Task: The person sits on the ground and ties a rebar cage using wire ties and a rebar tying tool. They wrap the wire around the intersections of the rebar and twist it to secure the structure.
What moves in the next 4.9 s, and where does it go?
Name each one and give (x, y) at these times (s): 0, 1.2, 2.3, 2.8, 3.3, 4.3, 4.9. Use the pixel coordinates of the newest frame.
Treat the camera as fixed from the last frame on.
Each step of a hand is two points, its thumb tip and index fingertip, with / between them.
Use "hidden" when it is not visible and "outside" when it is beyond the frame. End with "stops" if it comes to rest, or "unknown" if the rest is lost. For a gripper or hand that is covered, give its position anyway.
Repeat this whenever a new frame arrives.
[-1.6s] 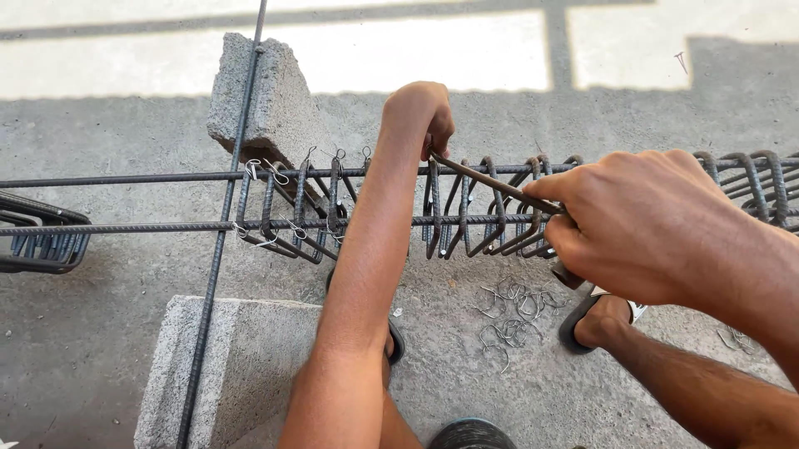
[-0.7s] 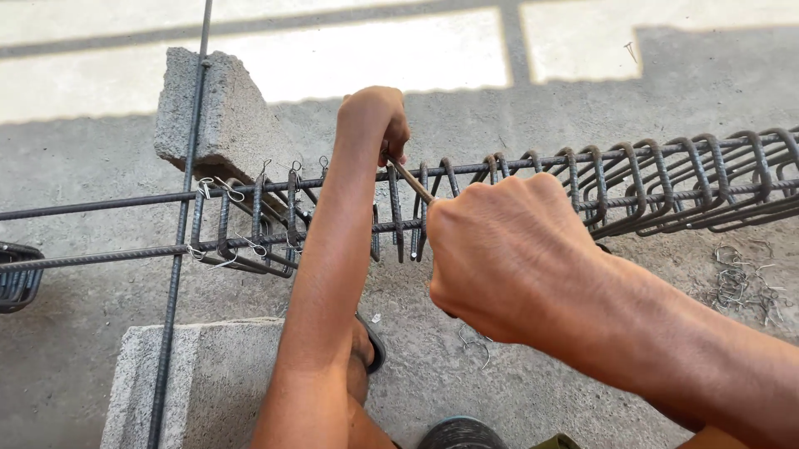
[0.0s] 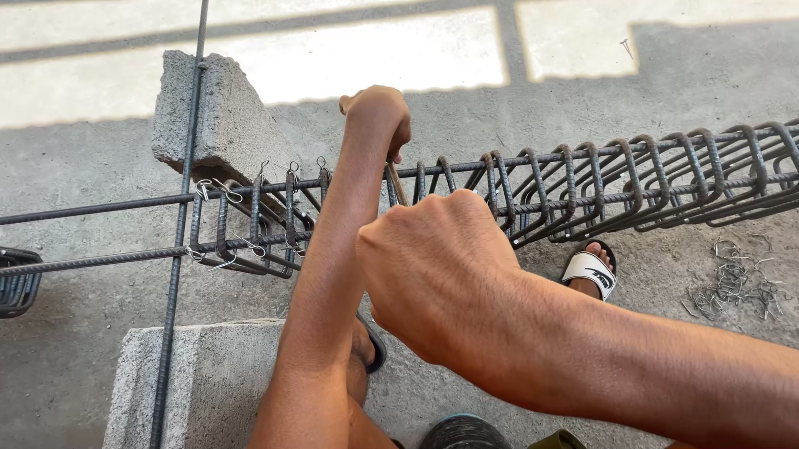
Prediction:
metal rebar tying hook with T-handle: (399, 192) (415, 161) (472, 217) (489, 215) (485, 223) (476, 232) (460, 238)
right hand: (404, 274)/(429, 292) (467, 172)/(447, 168) (504, 288)/(497, 224) (572, 271)/(523, 232) (584, 247)/(523, 248) (572, 276)/(514, 261) (546, 293)/(527, 301)

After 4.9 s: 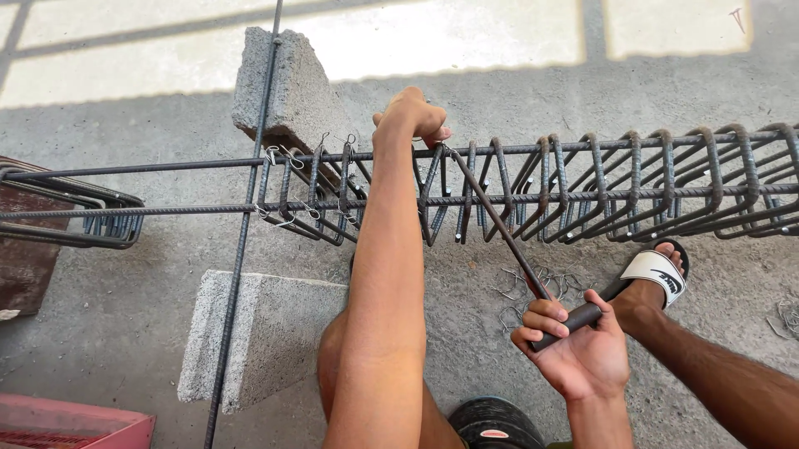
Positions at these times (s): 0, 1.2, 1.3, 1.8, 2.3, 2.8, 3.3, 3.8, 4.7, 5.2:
metal rebar tying hook with T-handle: (502, 228) (519, 221) (538, 229) (623, 280) (574, 298) (544, 306) (493, 282) (438, 256) stops
left hand: (448, 129)/(438, 135) (469, 149)/(444, 140) (470, 157)/(441, 138) (467, 173)/(445, 139) (469, 158)/(442, 138) (459, 148)/(444, 129) (463, 154)/(442, 122) (472, 146)/(443, 138) stops
right hand: (592, 294)/(569, 300) (644, 275)/(561, 251) (670, 290)/(580, 260) (785, 361)/(670, 322) (710, 372)/(618, 339) (663, 371)/(584, 341) (500, 384)/(499, 316) (425, 353)/(441, 287) (406, 352)/(432, 291) (406, 356)/(432, 299)

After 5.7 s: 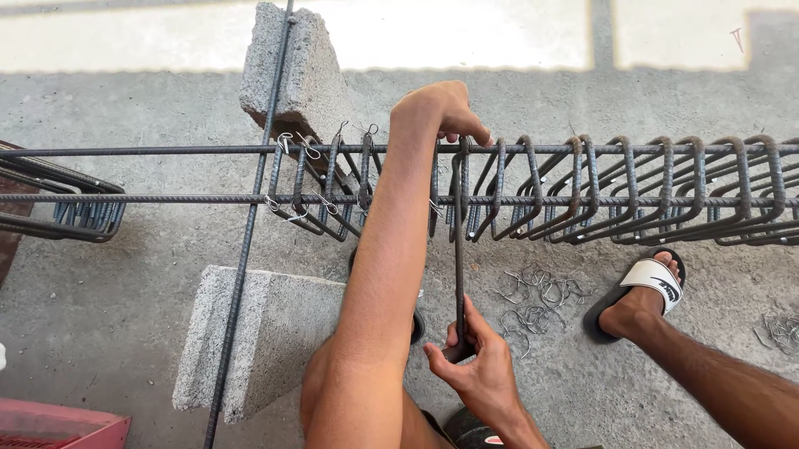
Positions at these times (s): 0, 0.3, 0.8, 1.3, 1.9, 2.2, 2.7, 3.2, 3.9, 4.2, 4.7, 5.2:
metal rebar tying hook with T-handle: (459, 253) (468, 247) (476, 254) (484, 253) (474, 252) (480, 254) (455, 257) (447, 259) (453, 259) (486, 250) (486, 248) (476, 240)
left hand: (489, 147)/(461, 139) (488, 146)/(462, 136) (490, 147)/(461, 138) (486, 148)/(456, 138) (488, 143)/(459, 135) (487, 145)/(459, 137) (485, 145)/(459, 139) (488, 144)/(462, 134) (487, 147)/(460, 136) (487, 146)/(459, 139) (490, 143)/(461, 137) (436, 51)/(426, 66)
right hand: (429, 354)/(457, 299) (436, 357)/(460, 296) (445, 353)/(465, 295) (444, 352)/(469, 294) (448, 353)/(468, 295) (444, 348)/(468, 289) (431, 366)/(451, 303) (425, 358)/(443, 297) (433, 359)/(451, 301) (449, 350)/(473, 290) (462, 342)/(478, 288) (452, 338)/(468, 280)

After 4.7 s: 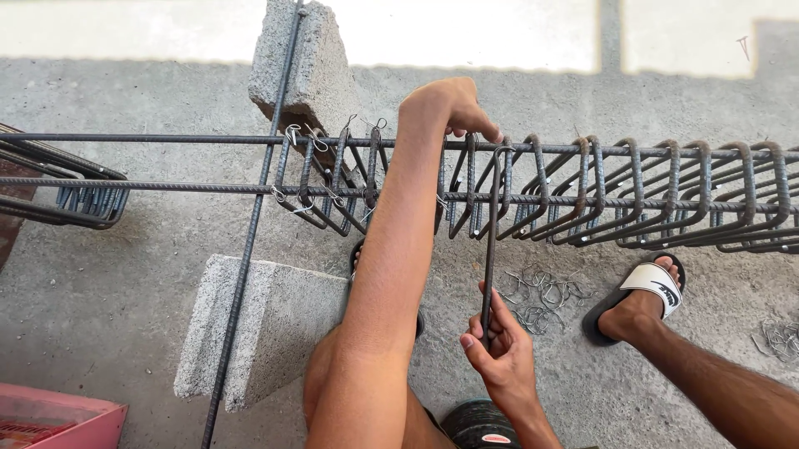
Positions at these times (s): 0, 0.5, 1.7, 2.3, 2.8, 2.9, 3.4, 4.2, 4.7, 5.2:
metal rebar tying hook with T-handle: (491, 247) (480, 238) (618, 285) (564, 291) (562, 292) (562, 291) (565, 291) (588, 296) (730, 151) (721, 152)
left hand: (498, 142)/(469, 135) (447, 49)/(436, 63) (500, 137)/(467, 115) (506, 136)/(469, 125) (502, 135)/(467, 121) (506, 133)/(462, 125) (500, 114)/(465, 125) (487, 96)/(472, 99) (697, 282)/(638, 249) (509, 280)/(511, 268)
right hand: (463, 339)/(481, 287) (454, 335)/(471, 278) (580, 400)/(600, 342) (543, 401)/(554, 343) (545, 399)/(552, 342) (546, 399)/(553, 343) (548, 400)/(555, 343) (570, 412)/(581, 346) (703, 248)/(759, 182) (685, 248)/(743, 186)

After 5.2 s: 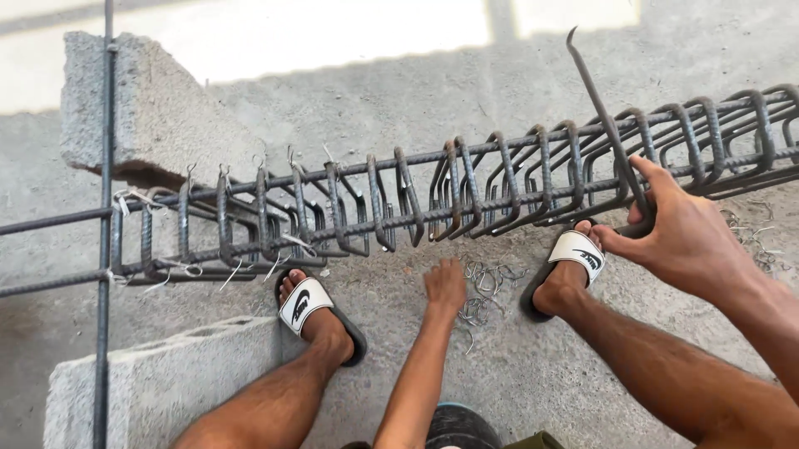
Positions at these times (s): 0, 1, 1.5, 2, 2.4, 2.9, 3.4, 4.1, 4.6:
metal rebar tying hook with T-handle: (611, 131) (619, 134) (612, 153) (593, 160) stops
thin piece of tie wire: hidden hidden (541, 325) (605, 426) (517, 166) (510, 264) (494, 276) (482, 280) (483, 294)
left hand: (453, 277)/(454, 264) (466, 273)/(460, 281) (538, 323)/(536, 327) (611, 387)/(579, 378) (458, 204)/(456, 220) (495, 266)/(489, 316) (479, 270)/(464, 323) (470, 274)/(433, 317) (469, 298)/(475, 336)
right hand: (595, 238)/(642, 160) (591, 241)/(636, 161) (654, 211)/(645, 188) (630, 273)/(572, 311) (585, 220)/(567, 259) (527, 251)/(493, 285) (509, 270)/(491, 309) (499, 263)/(537, 323) (491, 283)/(511, 334)

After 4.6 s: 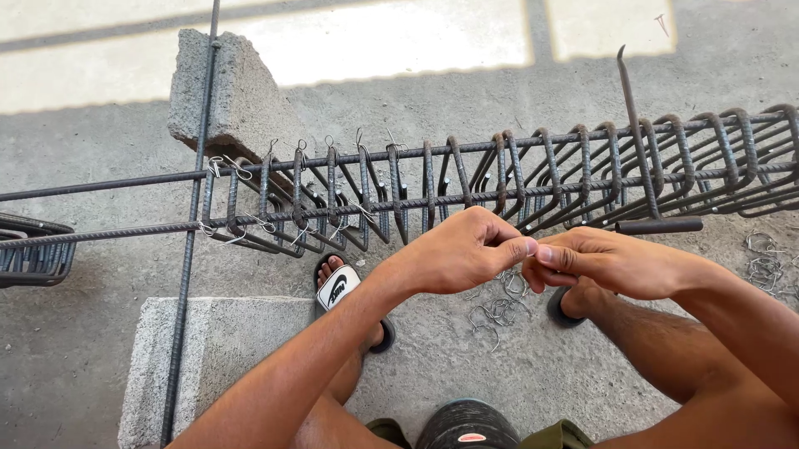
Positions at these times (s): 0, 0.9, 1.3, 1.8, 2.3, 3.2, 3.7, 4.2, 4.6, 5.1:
thin piece of tie wire: (533, 254) (544, 245) (539, 256) (528, 282) (539, 263) (529, 258) (520, 226) (539, 198) (512, 188) (513, 237)
left hand: (524, 250)/(526, 286) (533, 241)/(510, 281) (533, 253)/(499, 283) (507, 288)/(494, 304) (521, 256)/(497, 290) (503, 259)/(501, 266) (512, 214)/(502, 254) (522, 209)/(523, 211) (492, 174)/(492, 229) (500, 232)/(456, 272)
right hand: (540, 247)/(552, 299) (561, 230)/(547, 285) (549, 253)/(560, 308) (527, 279)/(580, 308) (561, 261)/(590, 309) (541, 258)/(590, 291) (529, 225)/(550, 248) (540, 200)/(544, 237) (545, 207)/(527, 206) (575, 257)/(529, 225)

